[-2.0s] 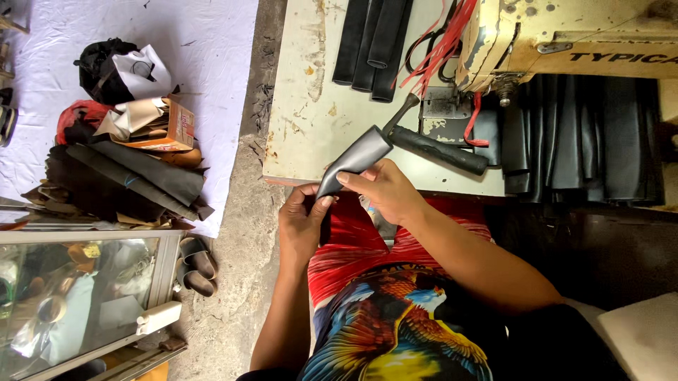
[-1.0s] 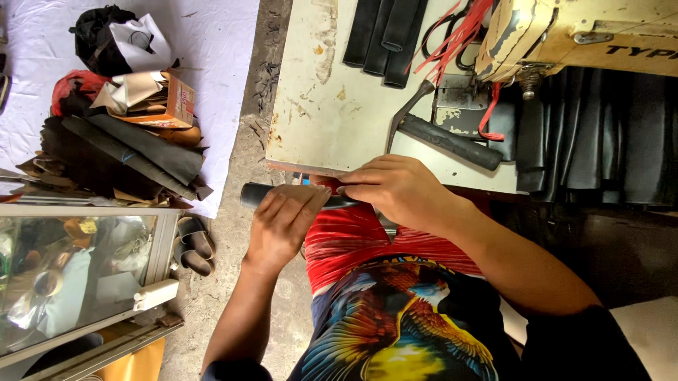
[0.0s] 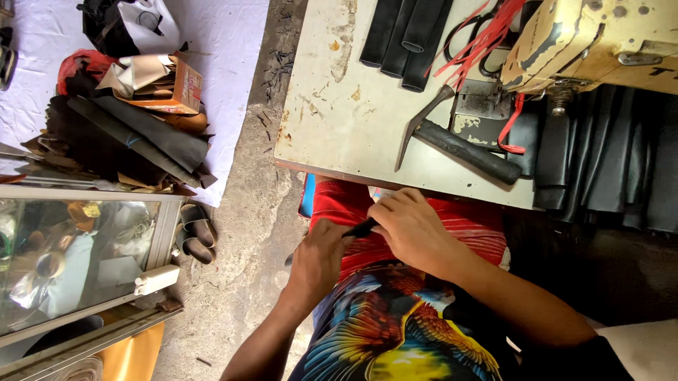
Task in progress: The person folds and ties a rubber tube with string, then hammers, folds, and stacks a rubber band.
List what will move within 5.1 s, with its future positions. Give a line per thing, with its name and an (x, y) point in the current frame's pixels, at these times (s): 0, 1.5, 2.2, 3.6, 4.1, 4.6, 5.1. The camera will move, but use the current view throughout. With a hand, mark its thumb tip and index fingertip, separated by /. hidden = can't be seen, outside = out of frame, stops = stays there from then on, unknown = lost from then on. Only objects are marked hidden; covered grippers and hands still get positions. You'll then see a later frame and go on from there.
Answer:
black rubber tube: (355, 231) (304, 219) (304, 199) (330, 121) (325, 124) stops
red plastic string: hidden (432, 66) (370, 96) (353, 100) (345, 103) (344, 108) (340, 107)
left hand: (352, 238)/(353, 233) (301, 218)/(307, 219) (297, 203)/(310, 195) (323, 133)/(321, 124) (341, 153)/(323, 129) stops
right hand: (368, 230)/(373, 221) (461, 62)/(441, 51) (371, 88)/(375, 91) (355, 120)/(344, 104) (352, 126)/(342, 107) (344, 118)/(338, 117) (341, 127)/(337, 114)

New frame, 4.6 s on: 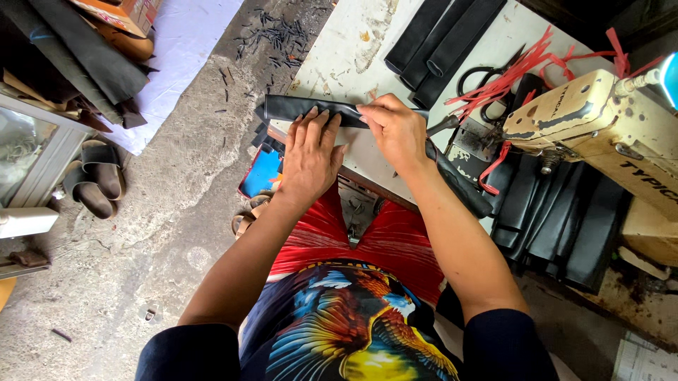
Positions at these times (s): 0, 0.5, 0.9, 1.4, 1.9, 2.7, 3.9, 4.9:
black rubber tube: (343, 113) (342, 112) (340, 104) (336, 100) (330, 104) (333, 105) (327, 101) (334, 122)
red plastic string: (368, 104) (364, 102) (371, 89) (368, 90) (357, 96) (424, 134) (407, 134) hidden
left hand: (345, 147)/(338, 117) (344, 149)/(337, 115) (348, 140)/(330, 98) (345, 136)/(326, 102) (343, 135)/(323, 99) (340, 135)/(325, 91) (315, 97)/(324, 89) (329, 109)/(324, 116)
right hand: (363, 113)/(358, 110) (357, 121)/(358, 107) (353, 106)/(355, 95) (351, 102)/(352, 98) (352, 110)/(347, 119) (373, 123)/(351, 107) (352, 117)/(335, 103) (352, 136)/(353, 116)

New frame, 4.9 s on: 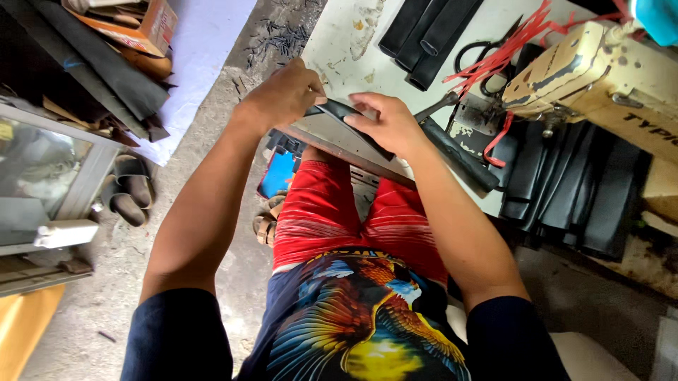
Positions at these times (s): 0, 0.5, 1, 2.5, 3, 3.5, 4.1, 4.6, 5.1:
black rubber tube: (331, 107) (333, 139) (323, 136) (331, 137) (346, 173) (354, 275) (312, 192) (341, 178) (344, 178)
red plastic string: hidden hidden hidden (431, 118) (361, 164) (386, 169) (412, 174) (335, 181) (328, 185)
left hand: (323, 95)/(321, 103) (325, 144)/(329, 148) (328, 143)/(324, 151) (321, 139)/(328, 134) (342, 178)/(343, 173) (347, 280)/(334, 275) (312, 193)/(316, 201) (341, 187)/(343, 173) (337, 172)/(350, 168)
right hand: (348, 118)/(349, 100) (355, 144)/(356, 133) (404, 96)/(420, 68) (437, 129)/(444, 94) (376, 171)/(368, 173) (372, 274)/(374, 272) (422, 174)/(418, 173) (342, 174)/(335, 163) (343, 175)/(351, 170)

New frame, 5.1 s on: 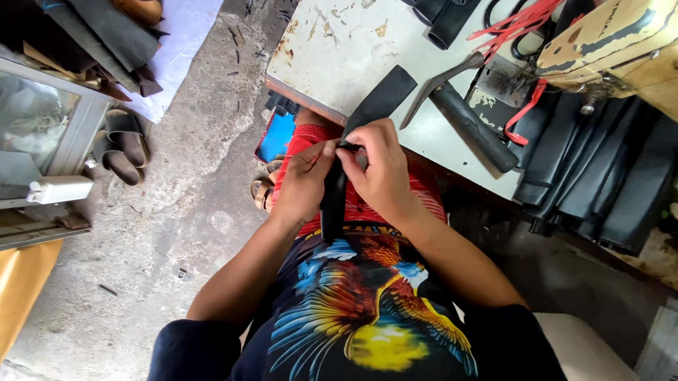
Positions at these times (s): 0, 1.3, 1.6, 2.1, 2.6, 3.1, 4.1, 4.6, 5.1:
black rubber tube: (342, 148) (361, 134) (357, 132) (359, 135) (352, 133) (355, 147) (349, 167) (343, 134) (357, 176)
red plastic string: (323, 155) (349, 125) (347, 122) (350, 126) (340, 125) (343, 133) (351, 165) (344, 139) (355, 159)
left hand: (334, 140)/(350, 136) (358, 139)/(361, 140) (354, 135)/(356, 141) (365, 132)/(368, 147) (358, 130)/(363, 139) (348, 141)/(355, 146) (357, 165)/(360, 165) (325, 120)/(327, 127) (355, 162)/(357, 166)
right hand: (341, 144)/(351, 139) (361, 135)/(365, 139) (360, 139)/(359, 140) (356, 140)/(353, 143) (345, 143)/(340, 135) (366, 150)/(357, 143) (359, 164)/(360, 169) (359, 178)/(356, 171) (367, 151)/(365, 153)

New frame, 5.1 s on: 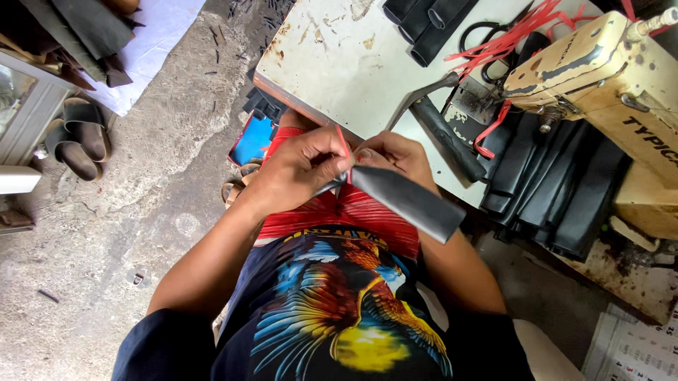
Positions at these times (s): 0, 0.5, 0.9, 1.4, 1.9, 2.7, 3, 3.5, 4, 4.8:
black rubber tube: (349, 175) (343, 147) (330, 89) (334, 90) (338, 91) (345, 96) (341, 96) (339, 94) (338, 94) (327, 91)
red plastic string: (347, 159) (337, 135) (326, 79) (334, 95) (338, 95) (348, 83) (342, 84) (341, 93) (337, 87) (327, 91)
left hand: (348, 161)/(350, 164) (332, 142)/(336, 139) (323, 88)/(321, 85) (325, 80)/(332, 52) (325, 89)/(324, 94) (349, 94)/(342, 89) (353, 80)/(342, 89) (330, 89)/(336, 91) (329, 86)/(329, 93) (312, 74)/(314, 77)
right hand: (359, 152)/(356, 154) (349, 133)/(356, 140) (333, 99)/(338, 105) (346, 105)/(344, 108) (356, 100)/(354, 106) (352, 77)/(345, 82) (349, 80)/(345, 83) (349, 98)/(344, 100) (338, 83)/(338, 86) (340, 110)/(347, 110)

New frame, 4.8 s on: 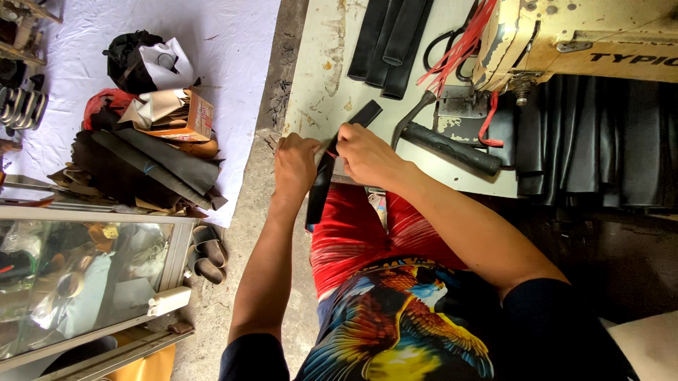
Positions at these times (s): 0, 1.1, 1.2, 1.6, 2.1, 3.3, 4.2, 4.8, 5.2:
red plastic string: (331, 153) (328, 146) (329, 143) (327, 145) (320, 138) hidden (327, 148) stops
left hand: (315, 147)/(319, 148) (326, 147)/(328, 149) (324, 145)/(329, 150) (325, 152)/(329, 157) (319, 143)/(320, 148) (313, 147)/(319, 148) (323, 149)/(325, 153) stops
right hand: (345, 163)/(350, 160) (333, 155)/(334, 152) (333, 149)/(335, 147) (332, 144)/(337, 147) (331, 142)/(328, 142) (331, 150)/(332, 154) (335, 146)/(331, 146) (333, 150)/(324, 138) (331, 146)/(329, 149)

